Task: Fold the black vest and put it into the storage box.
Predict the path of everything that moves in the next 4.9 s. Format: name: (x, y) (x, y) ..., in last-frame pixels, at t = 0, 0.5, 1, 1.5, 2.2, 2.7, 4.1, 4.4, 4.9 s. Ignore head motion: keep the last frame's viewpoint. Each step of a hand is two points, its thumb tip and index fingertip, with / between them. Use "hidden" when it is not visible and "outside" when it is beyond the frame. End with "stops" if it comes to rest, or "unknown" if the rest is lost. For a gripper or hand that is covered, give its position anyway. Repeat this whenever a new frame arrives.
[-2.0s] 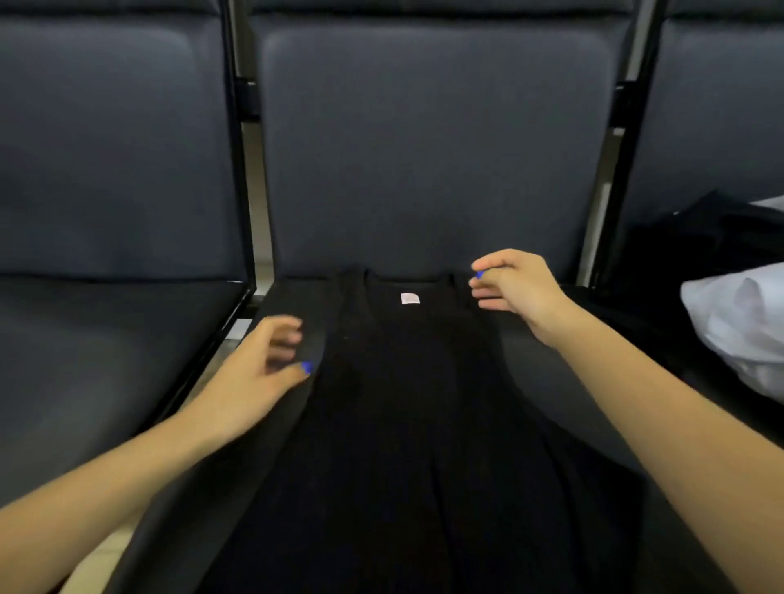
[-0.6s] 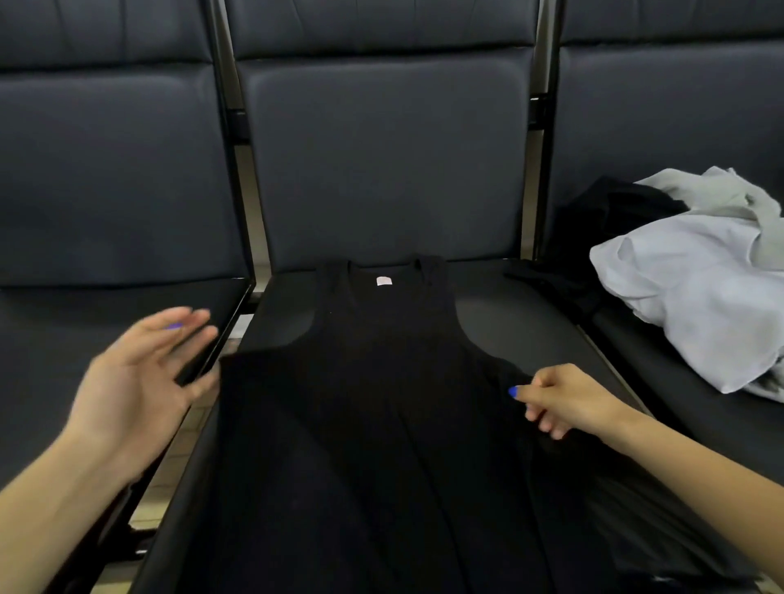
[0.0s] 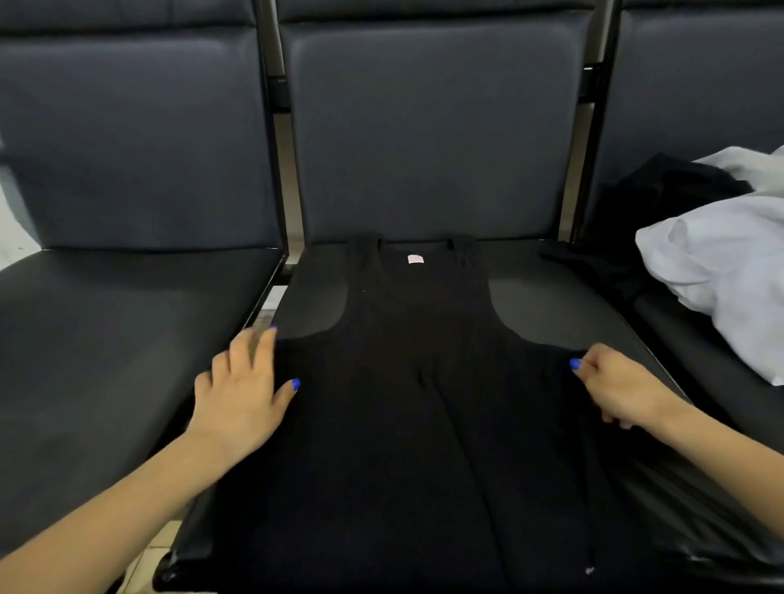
black vest: (423, 435) (425, 435) (443, 442) (433, 444) (432, 439) (432, 439) (432, 439) (432, 439) (430, 359)
left hand: (301, 378)/(270, 326) (346, 458)/(353, 388) (342, 458)/(350, 388) (396, 418)/(386, 375) (380, 395)/(379, 355) (379, 395)/(378, 356) (365, 391)/(362, 356) (356, 343)/(358, 332) (369, 246)/(374, 232)
right hand: (574, 361)/(582, 379) (567, 360)/(565, 404) (642, 348)/(678, 357) (640, 374)/(620, 347) outside/(626, 423) (672, 559)/(625, 403) (606, 453)/(592, 381) (498, 367)/(486, 329) (485, 254)/(479, 239)

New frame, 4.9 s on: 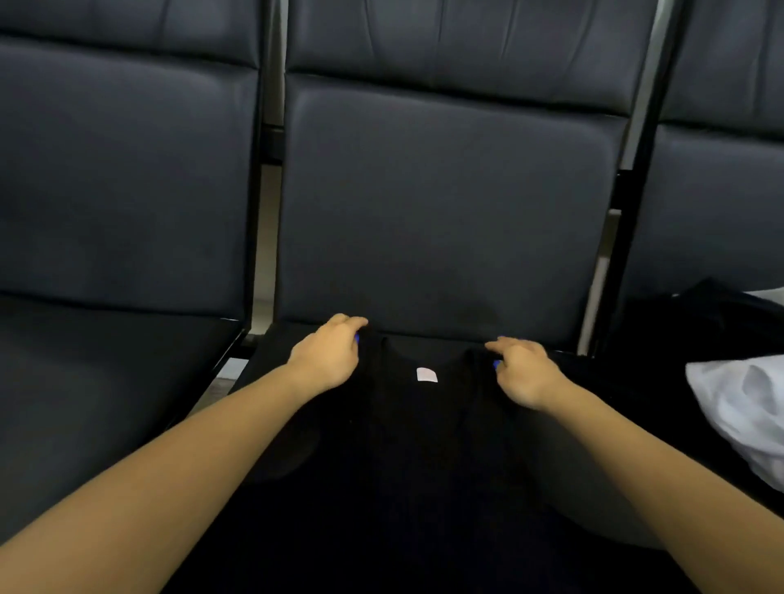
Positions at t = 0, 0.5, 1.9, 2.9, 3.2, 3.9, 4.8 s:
black vest: (416, 502) (406, 456) outside outside outside outside outside
left hand: (353, 337)/(362, 318) (366, 297)/(351, 290) unknown
right hand: (498, 364)/(488, 341) (486, 315)/(484, 311) outside (648, 506)/(662, 508) (691, 487)/(705, 515) (692, 515)/(673, 497) outside/(766, 471)

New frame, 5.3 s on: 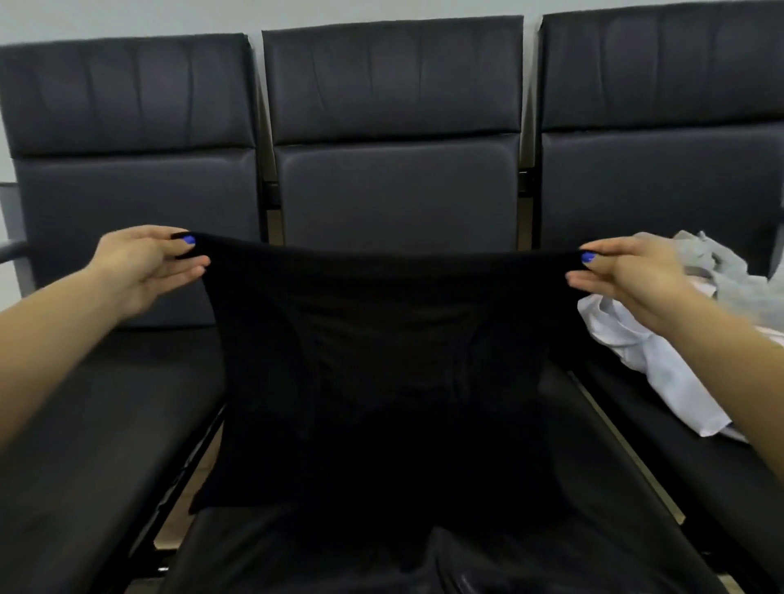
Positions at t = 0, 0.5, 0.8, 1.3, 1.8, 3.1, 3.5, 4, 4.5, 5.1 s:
black vest: (386, 380) (384, 414) (385, 415) (402, 442) (423, 457) (421, 453) (421, 447) (423, 462) (421, 460) (417, 494)
left hand: (188, 249)/(187, 235) (227, 400)/(230, 396) (222, 412)/(225, 408) (203, 399)/(205, 396) (233, 475)/(240, 486) (217, 518)/(254, 498) (204, 452)/(224, 433) (239, 484)/(232, 466) (229, 471)/(240, 471) (239, 499)/(188, 484)
right hand: (589, 261)/(581, 252) (525, 424)/(518, 424) (550, 424)/(540, 423) (611, 370)/(606, 364) (638, 459)/(615, 449) (643, 461)/(620, 443) (637, 406)/(623, 395) (616, 421)/(617, 430) (610, 411)/(619, 424) (604, 481)/(617, 480)

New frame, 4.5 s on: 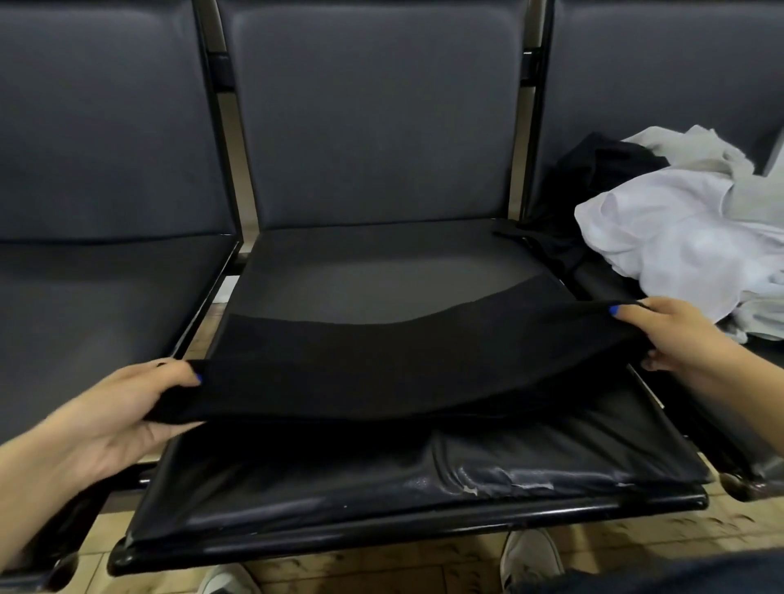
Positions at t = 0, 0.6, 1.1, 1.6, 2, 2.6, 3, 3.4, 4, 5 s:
black vest: (416, 365) (412, 398) (424, 390) (400, 383) (316, 431) (307, 397) (322, 392) (315, 414) (488, 335) outside
left hand: (206, 383)/(218, 383) (221, 410)/(160, 399) (374, 390)/(406, 383) (350, 342)/(386, 325) (245, 349)/(280, 361) (225, 372)/(234, 338) (245, 367)/(208, 401) (266, 379)/(240, 380) (497, 228)/(503, 214) outside
right hand: (606, 312)/(615, 325) (601, 377)/(609, 376) (637, 343)/(648, 337) (503, 272)/(495, 262) (248, 360)/(240, 385) (326, 432)/(303, 392) (250, 548)/(212, 483) (328, 379)/(310, 377) (731, 364)/(571, 397) outside

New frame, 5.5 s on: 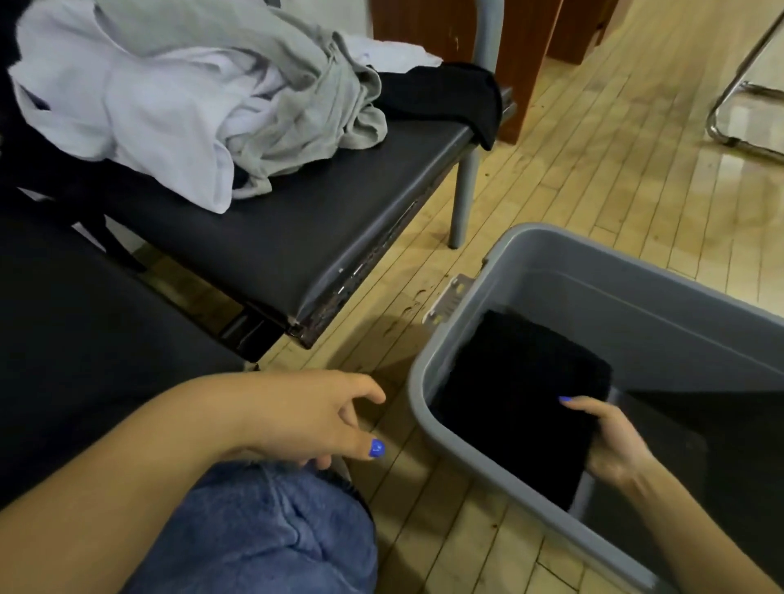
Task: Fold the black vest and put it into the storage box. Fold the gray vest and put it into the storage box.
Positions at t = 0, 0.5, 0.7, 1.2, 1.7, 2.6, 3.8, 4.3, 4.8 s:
black vest: (521, 398) (498, 408) (504, 405) (504, 409) hidden hidden hidden hidden hidden
white vest: (141, 104) (141, 104) (141, 104) (141, 104) (141, 104) (73, 108) (115, 186) outside (81, 94)
left hand: (386, 444)/(396, 388) (400, 430)/(416, 373) (398, 433)/(413, 381) (393, 370)/(406, 351) outside outside outside outside outside
right hand: (552, 405)/(535, 394) (509, 450)/(503, 405) (483, 447)/(461, 417) (469, 399)/(455, 410) (62, 269)/(60, 258) (146, 104)/(148, 108) (151, 181)/(140, 192) (3, 377)/outside outside

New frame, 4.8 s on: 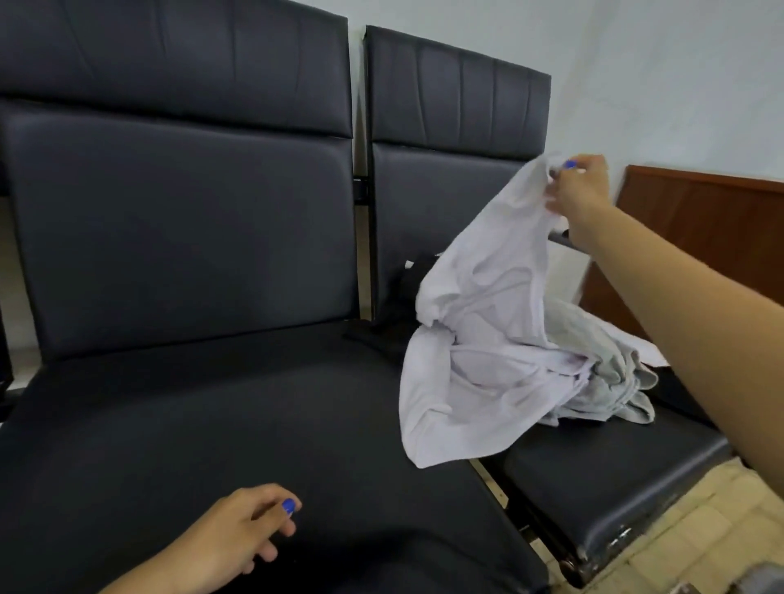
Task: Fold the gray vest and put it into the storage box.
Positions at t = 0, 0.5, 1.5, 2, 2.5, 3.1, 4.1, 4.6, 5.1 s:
white vest: (484, 331) (476, 373) (475, 415) (475, 415) (475, 415) (475, 415) (475, 415) (475, 415) hidden
gray vest: (481, 275) (481, 275) (481, 275) (481, 275) (481, 275) (481, 275) (535, 334) (534, 162) (189, 571)
gray garment: (600, 367) (600, 367) (555, 417) (562, 432) (601, 408) (643, 456) (643, 456) (643, 456) hidden
left hand: (292, 500)/(303, 508) (297, 524)/(309, 520) (301, 534)/(313, 526) (310, 532)/(318, 523) (313, 542)/(314, 530) (323, 539)/(312, 527) (323, 545)/(318, 526) (283, 444)/(284, 419) (37, 458)/(79, 469)
right hand: (563, 173)/(560, 160) (517, 306)/(541, 285) (492, 388)/(509, 377) (482, 458)/(468, 402) (532, 437)/(516, 390) (516, 333)/(521, 352) (652, 307)/(661, 309) outside outside

